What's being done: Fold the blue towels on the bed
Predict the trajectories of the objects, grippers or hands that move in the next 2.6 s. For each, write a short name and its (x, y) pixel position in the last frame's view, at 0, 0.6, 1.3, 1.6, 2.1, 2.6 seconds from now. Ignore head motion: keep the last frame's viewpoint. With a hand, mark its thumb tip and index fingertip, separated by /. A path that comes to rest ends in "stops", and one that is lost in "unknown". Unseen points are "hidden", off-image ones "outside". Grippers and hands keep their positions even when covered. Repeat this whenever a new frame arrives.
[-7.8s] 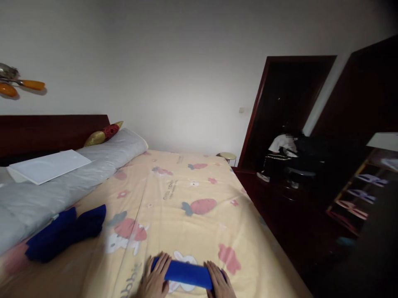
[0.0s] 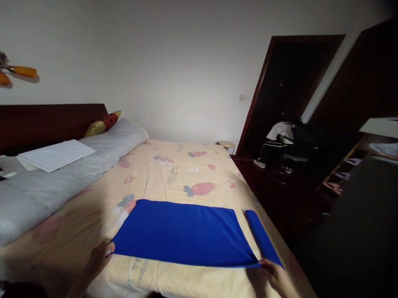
left hand: (107, 254)/(112, 253) (158, 235)/(162, 225) (163, 241)/(160, 229) (158, 236)/(157, 225) (178, 223)/(179, 213) (144, 208)/(140, 202)
right hand: (258, 266)/(257, 269) (217, 243)/(213, 233) (202, 253)/(208, 238) (205, 247)/(208, 233) (182, 228)/(183, 216) (219, 220)/(224, 212)

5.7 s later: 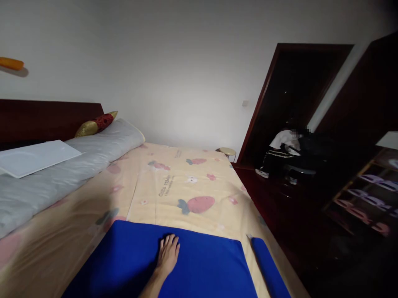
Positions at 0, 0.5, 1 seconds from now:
blue towel: (177, 267) (173, 261) (192, 269)
left hand: (177, 244)/(179, 237) (175, 230)/(178, 230) (156, 172)/(155, 176)

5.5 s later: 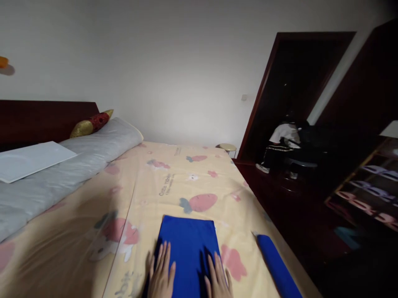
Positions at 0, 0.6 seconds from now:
left hand: (170, 266)/(170, 247) (178, 228)/(175, 216)

